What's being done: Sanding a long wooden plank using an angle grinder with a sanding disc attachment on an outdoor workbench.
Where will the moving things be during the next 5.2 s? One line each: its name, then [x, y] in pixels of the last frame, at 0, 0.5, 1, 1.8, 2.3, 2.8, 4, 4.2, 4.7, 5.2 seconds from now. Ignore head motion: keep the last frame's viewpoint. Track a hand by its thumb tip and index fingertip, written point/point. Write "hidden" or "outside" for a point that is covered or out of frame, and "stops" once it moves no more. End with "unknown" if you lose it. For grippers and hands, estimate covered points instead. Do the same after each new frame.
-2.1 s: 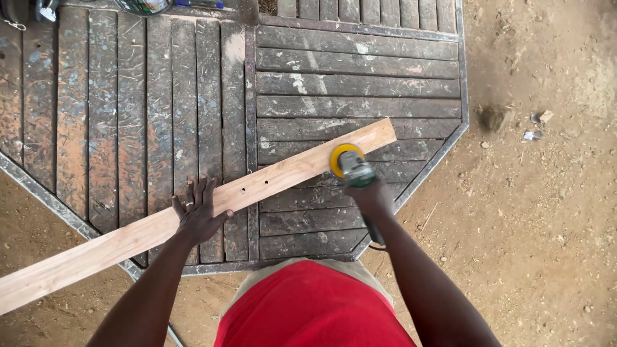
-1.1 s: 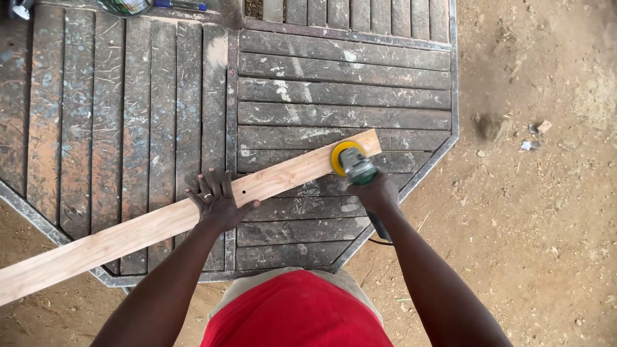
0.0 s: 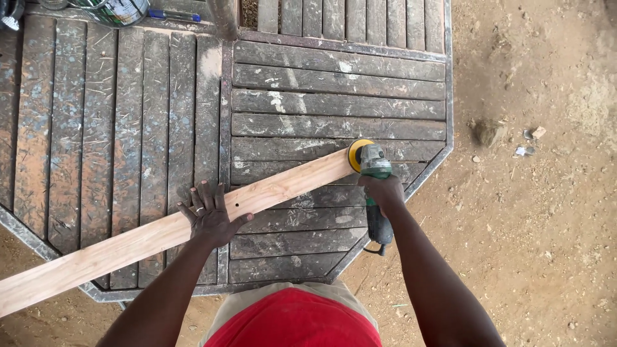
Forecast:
green angle grinder with yellow sanding disc: [376, 171] [378, 179] [371, 193] [349, 203] [353, 189] [350, 183] [355, 179] [318, 194] [418, 169] [386, 165]
right hand: [357, 181]/[369, 186] [357, 189]/[370, 192] [353, 204]/[360, 206] [331, 221]/[347, 218] [336, 206]/[350, 205] [332, 202]/[348, 199] [341, 195]/[356, 186] [311, 211]/[326, 196] [397, 178]/[413, 179] [370, 179]/[386, 174]

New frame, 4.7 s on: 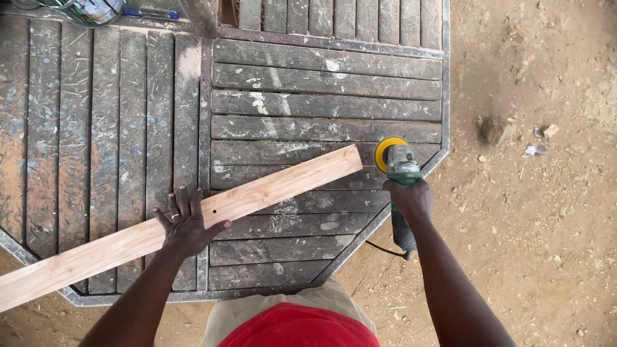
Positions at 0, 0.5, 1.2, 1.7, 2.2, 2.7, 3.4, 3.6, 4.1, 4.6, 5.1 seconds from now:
long pale wooden plank: [140, 239] [139, 239] [137, 240] [136, 242] [108, 254] [138, 236] [76, 262] [76, 263] [75, 264] [84, 259] [77, 263]
green angle grinder with yellow sanding disc: [404, 175] [369, 172] [384, 187] [351, 200] [306, 216] [268, 234] [288, 200] [203, 242] [333, 189] [227, 240] [278, 205]
left hand: [228, 221]/[199, 189] [230, 221]/[199, 189] [228, 221]/[198, 189] [228, 221]/[198, 189] [206, 240]/[172, 195] [148, 254]/[122, 215] stops
right hand: [380, 185]/[398, 187] [351, 187]/[370, 180] [360, 197]/[380, 193] [330, 214]/[349, 209] [287, 233]/[308, 218] [251, 253]/[273, 233] [271, 221]/[296, 209] [191, 266]/[220, 238] [310, 201]/[330, 199] [205, 269]/[236, 242] [263, 229]/[286, 215]

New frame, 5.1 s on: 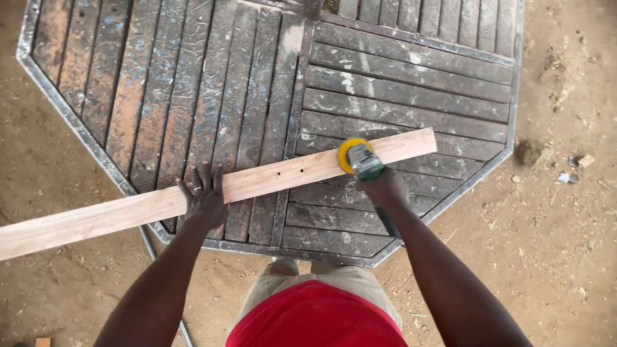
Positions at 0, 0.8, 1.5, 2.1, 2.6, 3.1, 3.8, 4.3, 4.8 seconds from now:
long pale wooden plank: [174, 201] [160, 205] [158, 206] [158, 205] [161, 203] [161, 203] [83, 222] [134, 209] [127, 209]
green angle grinder with yellow sanding disc: [369, 170] [360, 167] [303, 171] [241, 207] [353, 175] [355, 207] [104, 242] [277, 195] [172, 219]
left hand: [229, 205]/[219, 165] [151, 213]/[97, 201] [135, 219]/[100, 203] [136, 220]/[104, 201] [134, 217]/[103, 200] [136, 218]/[103, 201] [15, 260]/outside [33, 252]/outside [78, 243]/[61, 206]
right hand: [356, 189]/[373, 182] [340, 186]/[364, 175] [289, 197]/[312, 179] [234, 228]/[254, 207] [336, 193]/[357, 187] [333, 220]/[351, 214] [92, 266]/[121, 238] [261, 214]/[290, 203] [167, 237]/[194, 207]

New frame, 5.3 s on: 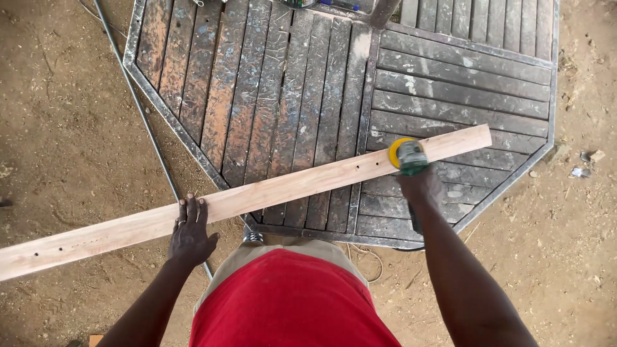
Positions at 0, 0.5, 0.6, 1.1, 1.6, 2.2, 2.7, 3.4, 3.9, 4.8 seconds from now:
long pale wooden plank: [241, 200] [250, 197] [256, 195] [254, 195] [248, 198] [255, 197] [261, 195] [263, 194] [266, 195] [255, 196]
green angle grinder with yellow sanding disc: [414, 166] [336, 188] [377, 172] [366, 178] [408, 161] [314, 203] [448, 170] [436, 176] [336, 206] [324, 198]
left hand: [219, 237]/[203, 202] [247, 231]/[223, 205] [246, 233]/[224, 206] [245, 231]/[225, 204] [246, 228]/[232, 202] stops
right hand: [399, 179]/[425, 170] [331, 204]/[349, 180] [367, 187]/[392, 167] [359, 194]/[378, 175] [395, 178]/[419, 166] [315, 219]/[326, 195] [433, 184]/[457, 175] [421, 191]/[445, 180] [337, 223]/[346, 198] [319, 216]/[336, 193]

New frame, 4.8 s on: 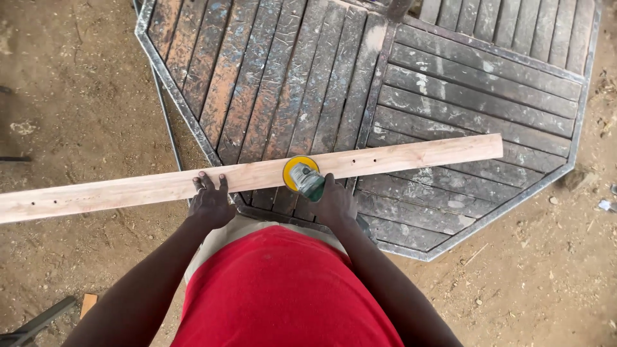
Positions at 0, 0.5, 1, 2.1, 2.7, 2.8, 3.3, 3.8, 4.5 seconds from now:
long pale wooden plank: [246, 176] [228, 181] [209, 183] [195, 184] [215, 181] [201, 183] [204, 185] [213, 184] [282, 167]
green angle grinder with yellow sanding disc: [313, 186] [409, 164] [277, 193] [276, 184] [194, 197] [240, 183] [317, 183] [297, 192] [333, 209]
left hand: [236, 207]/[222, 178] [222, 208]/[214, 180] [180, 210]/[174, 183] [100, 231]/[108, 206] [113, 227]/[107, 206] [115, 225]/[109, 205] [86, 212]/[83, 177] [101, 214]/[94, 181] [188, 190]/[191, 172]
right hand: [305, 203]/[326, 183] [391, 181]/[421, 171] [265, 210]/[289, 190] [261, 202]/[287, 188] [189, 219]/[212, 182] [227, 202]/[258, 175] [300, 201]/[329, 187] [279, 206]/[309, 195] [310, 219]/[341, 217]

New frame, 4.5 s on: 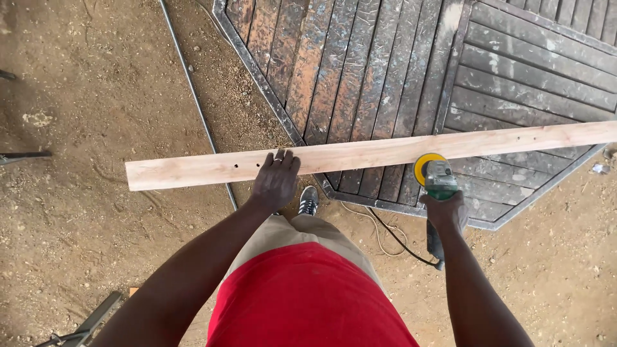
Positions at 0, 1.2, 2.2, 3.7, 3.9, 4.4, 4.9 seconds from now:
long pale wooden plank: [395, 151] [392, 154] [383, 156] [392, 152] [393, 153] [388, 152] [386, 154]
green angle grinder with yellow sanding disc: [441, 189] [347, 178] [283, 177] [399, 192] [345, 188] [278, 184] [404, 183]
left hand: [296, 179]/[296, 161] [199, 188]/[183, 158] [198, 189]/[182, 159] [200, 186]/[183, 158] [199, 187]/[183, 159] [178, 183]/[174, 161] [237, 184]/[220, 159]
right hand: [419, 199]/[446, 196] [331, 195]/[358, 177] [283, 198]/[299, 167] [382, 203]/[407, 196] [336, 204]/[359, 182] [277, 202]/[292, 175] [389, 196]/[414, 184]

